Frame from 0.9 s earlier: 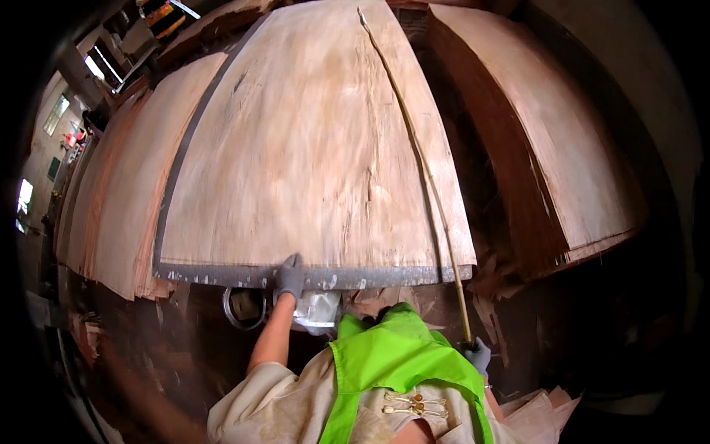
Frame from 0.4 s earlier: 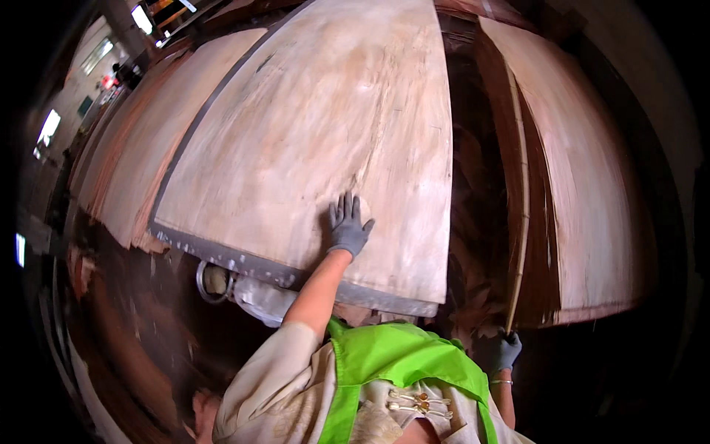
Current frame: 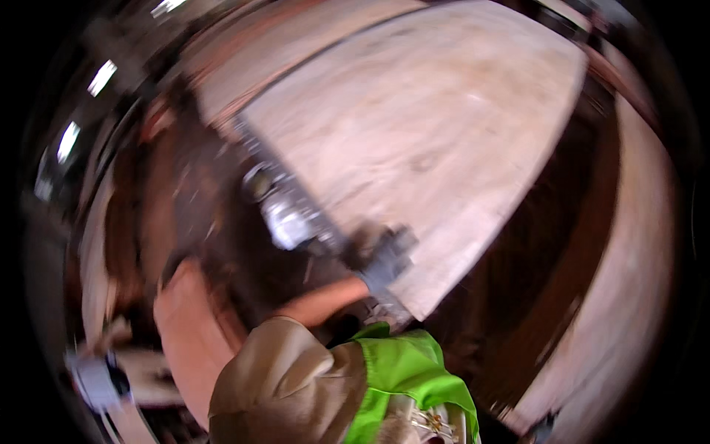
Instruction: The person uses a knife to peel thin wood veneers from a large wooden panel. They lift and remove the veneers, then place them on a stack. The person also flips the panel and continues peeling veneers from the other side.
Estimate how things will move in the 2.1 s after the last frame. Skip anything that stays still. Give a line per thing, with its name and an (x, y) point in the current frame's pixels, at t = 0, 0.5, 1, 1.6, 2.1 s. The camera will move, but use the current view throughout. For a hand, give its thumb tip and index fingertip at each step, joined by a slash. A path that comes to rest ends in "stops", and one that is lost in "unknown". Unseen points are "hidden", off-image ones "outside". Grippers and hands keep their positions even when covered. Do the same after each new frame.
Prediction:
pink wood veneer sheet with a knot: (197, 339) (197, 339) (197, 339) (211, 431) outside
left hand: (411, 263)/(417, 241) (309, 379)/(298, 373) outside outside outside
right hand: (543, 399)/(543, 400) (407, 331)/(409, 328) (332, 347)/(335, 342) (268, 320)/(272, 314) (256, 342)/(258, 338)

